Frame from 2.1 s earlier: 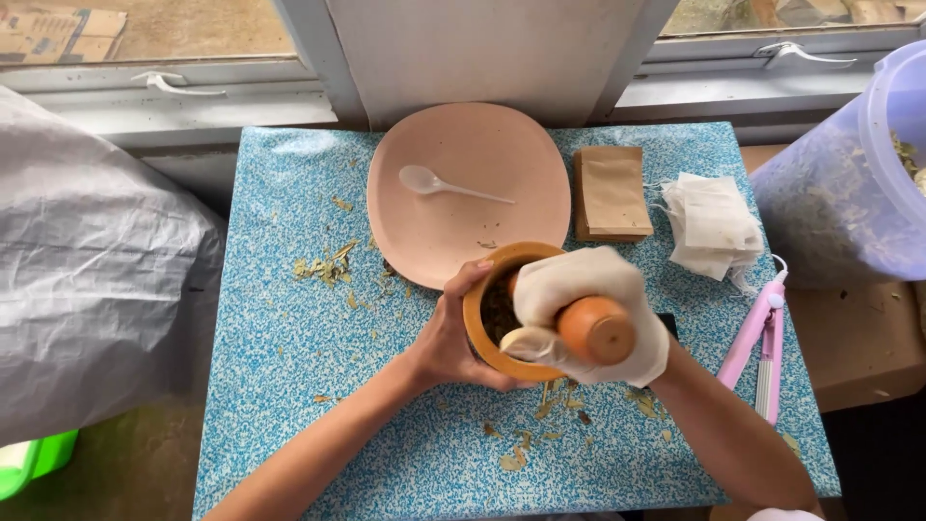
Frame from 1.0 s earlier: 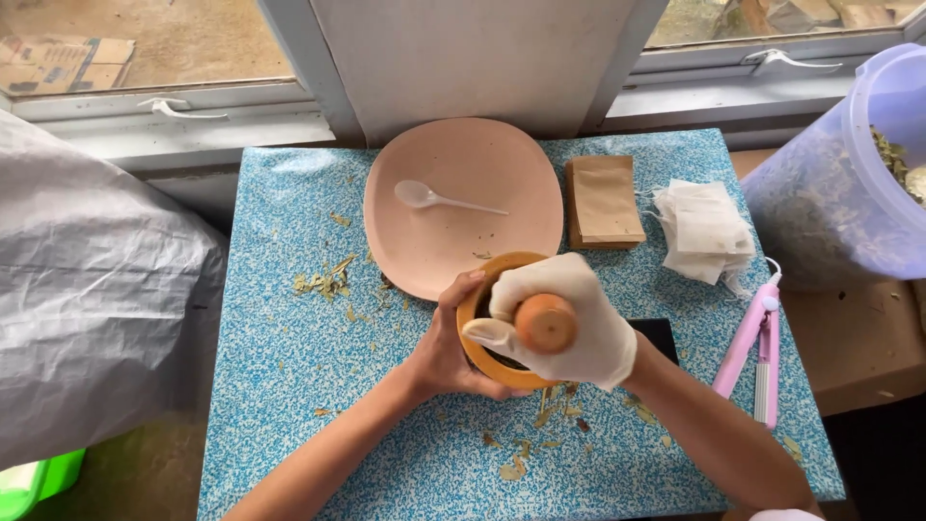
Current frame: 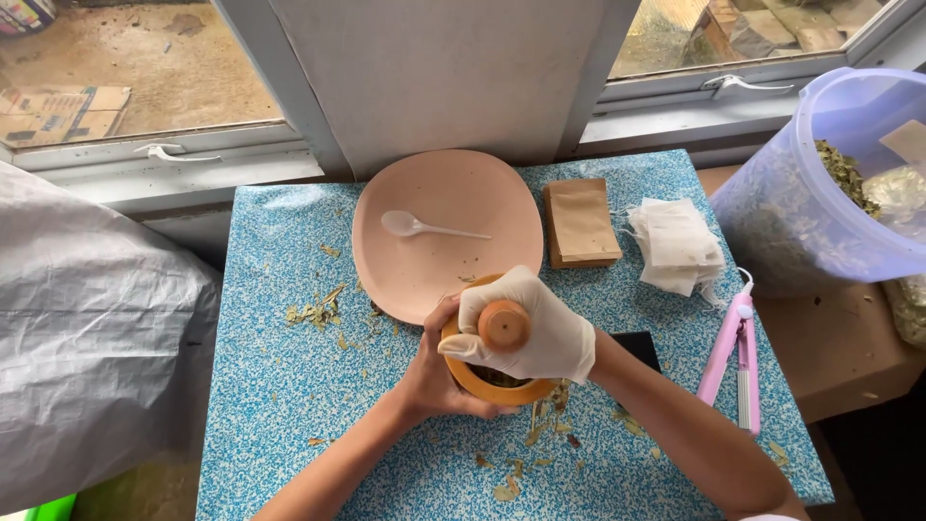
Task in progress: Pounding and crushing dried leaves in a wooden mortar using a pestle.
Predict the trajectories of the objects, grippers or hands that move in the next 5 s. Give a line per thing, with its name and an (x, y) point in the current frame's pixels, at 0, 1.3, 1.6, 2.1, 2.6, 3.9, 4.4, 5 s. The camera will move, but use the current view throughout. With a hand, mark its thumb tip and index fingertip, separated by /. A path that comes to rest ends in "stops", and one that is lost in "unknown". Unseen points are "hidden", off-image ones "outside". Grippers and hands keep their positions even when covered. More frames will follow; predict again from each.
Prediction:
wooden pestle: (503, 330) (503, 310) (521, 309) (491, 325) (525, 317) (511, 337) (533, 314) (499, 309)
right hand: (442, 337)/(476, 347) (449, 325)/(488, 334) (460, 305)/(488, 319) (430, 331)/(461, 342) (462, 311)/(495, 333) (449, 349)/(489, 358) (480, 330)/(515, 319) (444, 309)/(481, 327)

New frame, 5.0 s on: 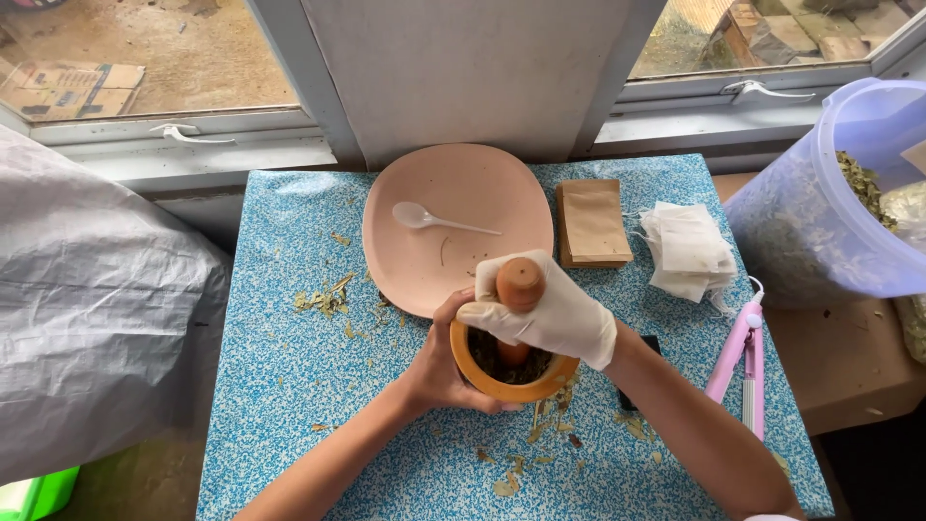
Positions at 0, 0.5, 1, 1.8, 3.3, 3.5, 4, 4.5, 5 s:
wooden pestle: (517, 307) (528, 314) (517, 309) (519, 343) (515, 329) (518, 309) (517, 302) (512, 328) (544, 302)
right hand: (462, 305)/(498, 324) (469, 324)/(505, 333) (461, 313)/(501, 330) (454, 347)/(491, 358) (457, 337)/(489, 349) (469, 319)/(510, 324) (463, 309)/(508, 315) (460, 345)/(484, 351) (487, 310)/(521, 322)

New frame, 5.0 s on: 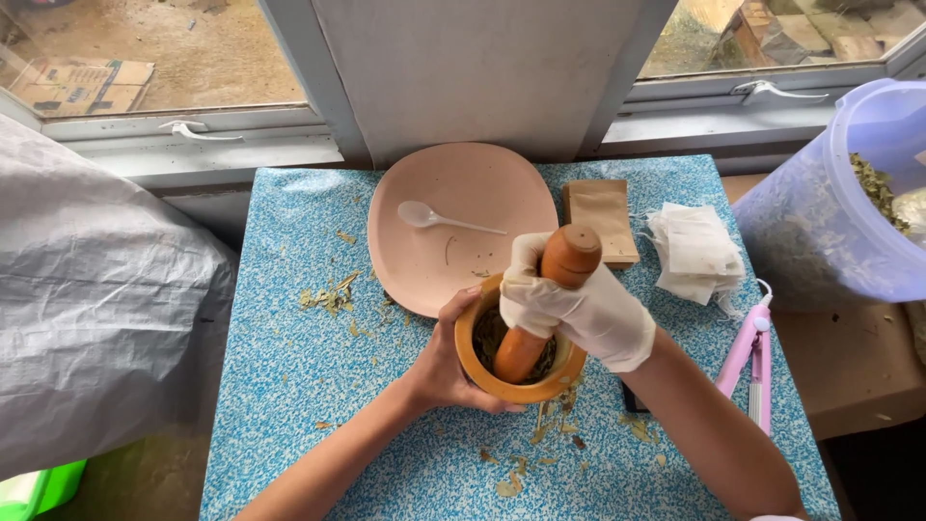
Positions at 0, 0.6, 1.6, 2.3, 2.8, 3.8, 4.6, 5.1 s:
wooden pestle: (548, 301) (526, 350) (530, 314) (531, 294) (498, 335) (538, 304) (500, 336) (542, 297)
right hand: (490, 308)/(525, 320) (463, 351)/(495, 355) (476, 329)/(506, 340) (483, 279)/(515, 302) (445, 331)/(466, 340) (480, 329)/(521, 320) (461, 337)/(491, 345) (493, 294)/(524, 304)

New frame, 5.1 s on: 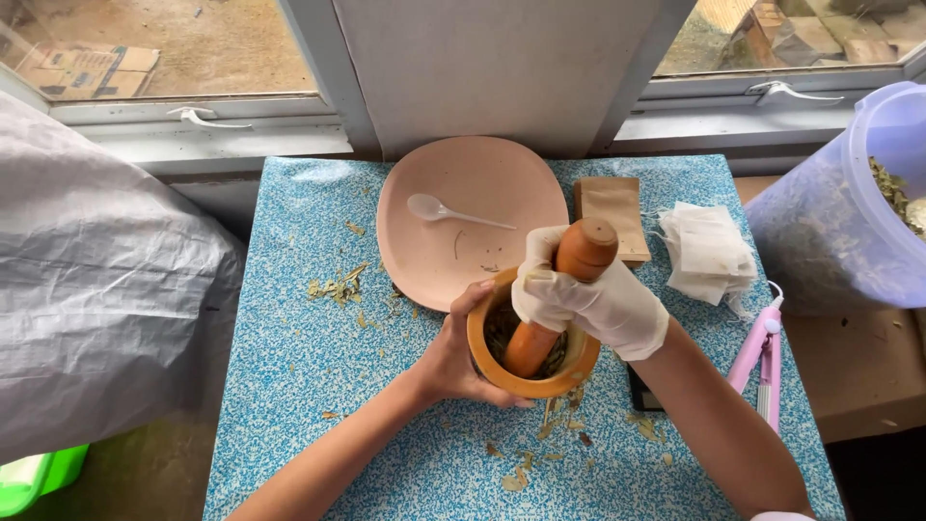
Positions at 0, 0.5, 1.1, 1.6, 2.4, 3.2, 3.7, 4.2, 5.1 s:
wooden pestle: (560, 295) (537, 328) (527, 306) (532, 293) (519, 319) (525, 317) (538, 300) (567, 322) (548, 303)
right hand: (511, 290)/(542, 301) (480, 340)/(506, 350) (470, 323)/(506, 327) (472, 299)/(514, 307) (465, 315)/(498, 324) (473, 324)/(500, 332) (476, 303)/(508, 318) (501, 340)/(541, 349) (487, 309)/(533, 320)

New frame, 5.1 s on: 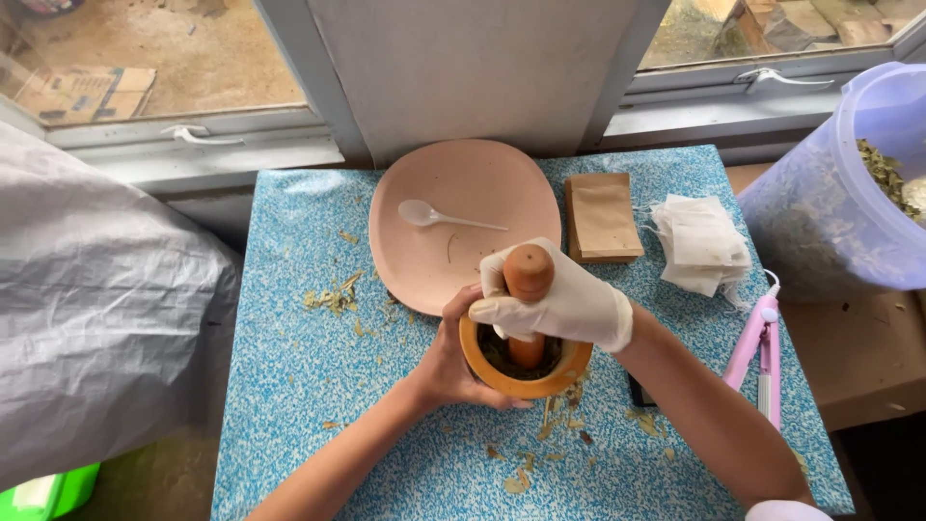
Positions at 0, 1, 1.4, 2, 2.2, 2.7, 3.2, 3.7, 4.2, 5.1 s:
wooden pestle: (528, 300) (507, 294) (529, 312) (537, 334) (510, 326) (537, 309) (525, 352) (501, 367) (544, 323) (507, 309)
right hand: (468, 309)/(514, 317) (450, 309)/(483, 317) (461, 330)/(502, 338) (452, 317)/(482, 324) (452, 319)/(476, 324) (466, 334)/(500, 340) (464, 354)/(503, 354) (443, 343)/(478, 340) (475, 367)/(522, 361) (450, 338)/(480, 335)

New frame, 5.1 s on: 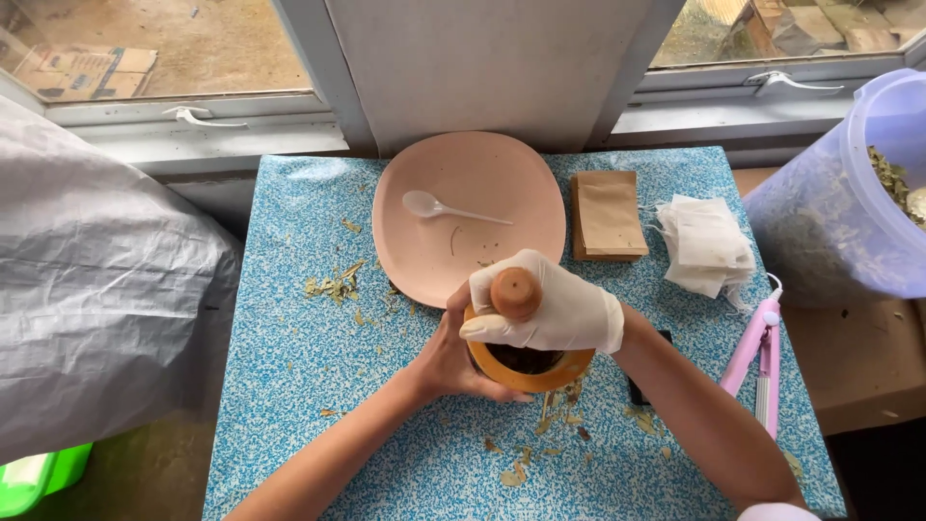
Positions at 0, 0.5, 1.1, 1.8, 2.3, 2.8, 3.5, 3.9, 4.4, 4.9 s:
wooden pestle: (518, 304) (520, 293) (509, 307) (522, 312) (518, 309) (517, 297) (522, 281) (540, 290) (526, 321) (504, 296)
right hand: (459, 331)/(490, 330) (467, 313)/(507, 320) (451, 317)/(480, 323) (459, 319)/(491, 323) (460, 320)/(493, 324) (462, 312)/(502, 314) (464, 287)/(501, 297) (477, 283)/(516, 298) (463, 321)/(492, 331) (449, 308)/(478, 319)

